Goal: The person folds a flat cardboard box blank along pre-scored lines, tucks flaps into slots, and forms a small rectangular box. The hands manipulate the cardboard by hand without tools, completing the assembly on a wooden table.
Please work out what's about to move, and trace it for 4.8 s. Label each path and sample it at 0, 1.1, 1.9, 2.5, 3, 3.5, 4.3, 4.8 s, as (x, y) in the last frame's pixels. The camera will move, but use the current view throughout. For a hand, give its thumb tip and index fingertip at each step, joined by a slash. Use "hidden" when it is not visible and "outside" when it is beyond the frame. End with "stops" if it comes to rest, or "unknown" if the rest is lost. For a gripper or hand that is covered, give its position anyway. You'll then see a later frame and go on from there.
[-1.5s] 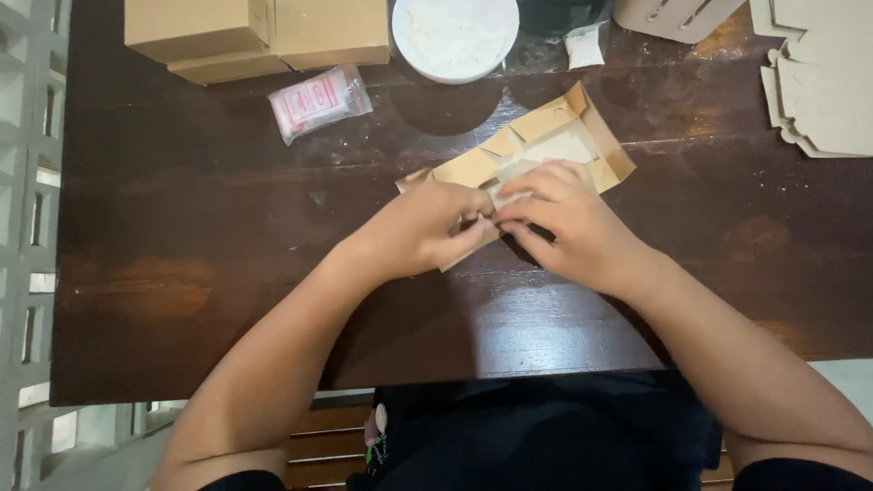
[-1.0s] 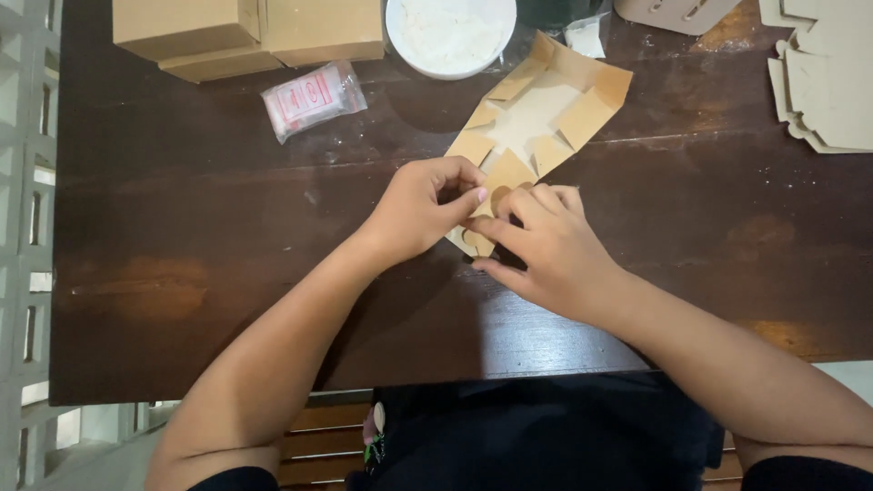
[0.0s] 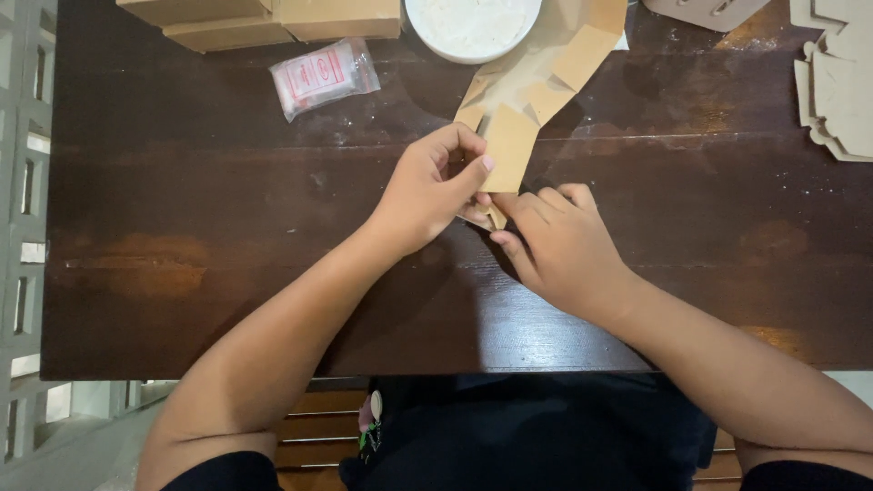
brown cardboard box blank: (521, 102) (530, 111) (522, 107) (530, 118) (526, 114) (527, 119) (559, 142) (549, 188)
left hand: (484, 162)/(491, 159) (494, 170)/(494, 168) (488, 160)/(487, 155) (506, 194)/(507, 184) (512, 190)/(515, 191) (520, 212)/(529, 188) (502, 207)/(509, 198) (452, 181)/(457, 198)
right hand: (491, 237)/(493, 196) (479, 243)/(516, 189) (527, 210)/(519, 199) (517, 205)/(526, 216) (521, 200)/(522, 193) (525, 197)/(528, 199) (541, 204)/(546, 200) (621, 125)/(619, 102)

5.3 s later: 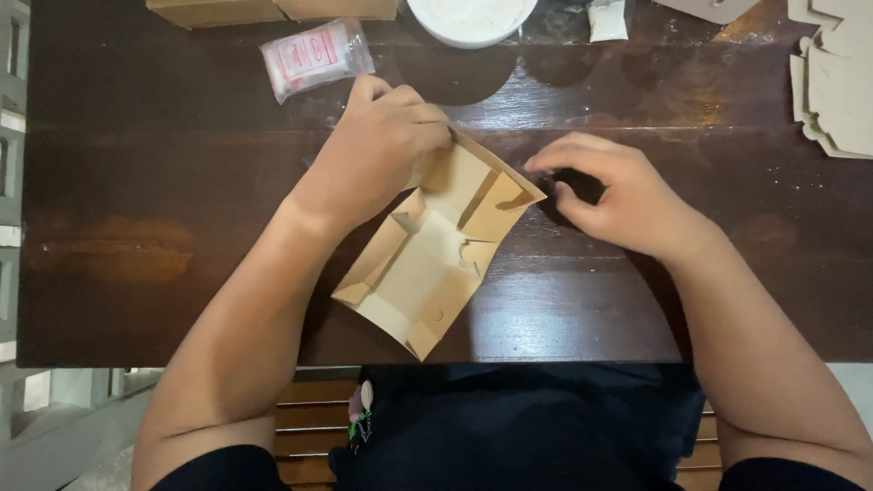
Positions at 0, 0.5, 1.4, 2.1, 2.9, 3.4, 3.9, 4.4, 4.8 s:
brown cardboard box blank: (436, 243) (436, 249) (390, 160) (412, 151) (415, 150) (414, 145) (413, 127) (453, 207) (453, 206)
left hand: (406, 136)/(430, 155) (457, 135)/(480, 122) (487, 176)/(488, 174) (504, 170)/(512, 178) (506, 174)/(523, 177) (505, 179)/(506, 176) (487, 159)/(481, 164) (478, 139)/(464, 148) (484, 139)/(466, 153)
right hand: (554, 186)/(525, 171) (533, 198)/(516, 179) (518, 191)/(521, 188) (523, 177)/(533, 182) (530, 171)/(532, 176) (530, 178)/(532, 169) (479, 217)/(484, 205) (489, 205)/(498, 182) (520, 207)/(511, 180)

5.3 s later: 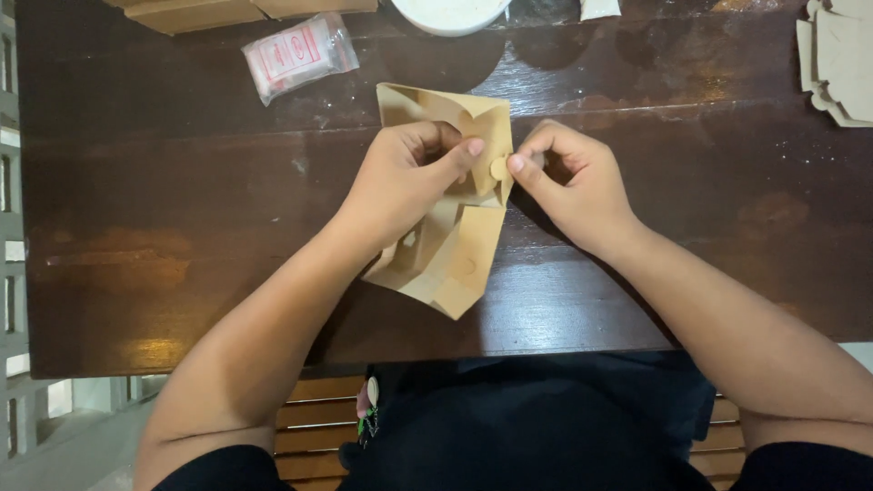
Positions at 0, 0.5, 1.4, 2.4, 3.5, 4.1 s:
brown cardboard box blank: (450, 205) (465, 203) (476, 201) (434, 141) (498, 151) (525, 126)
left hand: (476, 143)/(476, 162) (489, 157)/(482, 173) (496, 158)/(484, 174) (496, 206)/(475, 133) (415, 138)/(433, 139) (514, 221)/(499, 150)
right hand: (508, 155)/(514, 168) (523, 148)/(530, 165) (516, 152)/(532, 156) (501, 182)/(502, 188) (577, 183)/(530, 173) (537, 181)/(549, 177)

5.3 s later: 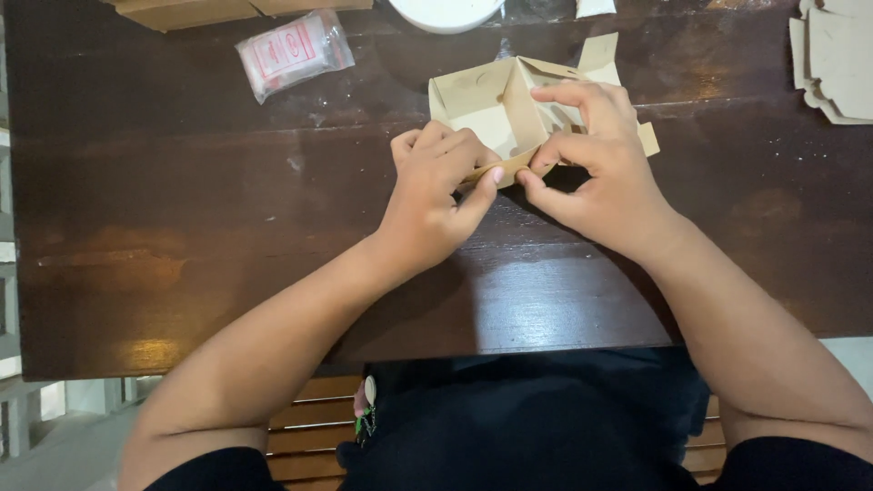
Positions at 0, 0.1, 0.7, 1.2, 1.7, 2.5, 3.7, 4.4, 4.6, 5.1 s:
brown cardboard box blank: (521, 116) (524, 116) (521, 106) (525, 107) (523, 111) (485, 113) (498, 142) (496, 180) (474, 186) (483, 183)
left hand: (494, 170)/(488, 189) (496, 171)/(490, 189) (491, 169)/(485, 178) (495, 170)/(491, 173) (492, 168)/(489, 173) (492, 182)/(497, 169) (453, 143)/(416, 43) (521, 201)/(495, 137) (531, 209)/(499, 157) (460, 160)/(465, 165)
right hand: (520, 173)/(540, 182) (522, 173)/(544, 182) (537, 159)/(546, 149) (526, 174)/(540, 153) (529, 175)/(533, 149) (603, 99)/(604, 66) (525, 146)/(611, 96) (573, 150)/(576, 136) (528, 181)/(541, 166) (542, 159)/(552, 164)

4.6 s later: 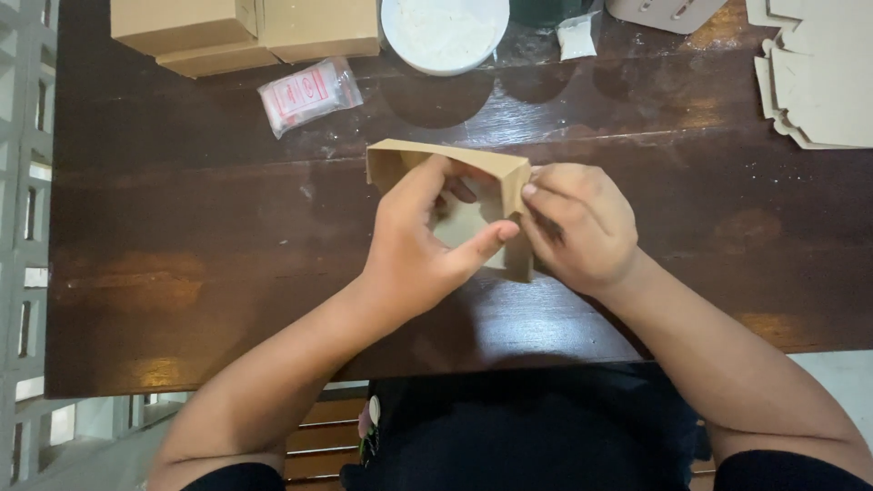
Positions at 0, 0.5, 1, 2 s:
brown cardboard box blank: (467, 207) (475, 205) (466, 200) (450, 182)
left hand: (516, 226)/(487, 182) (454, 185)/(458, 189) (488, 208)/(466, 192) (505, 208)/(494, 211)
right hand: (516, 203)/(527, 190) (527, 184)/(536, 188) (528, 192)/(519, 191) (517, 194)/(522, 196)

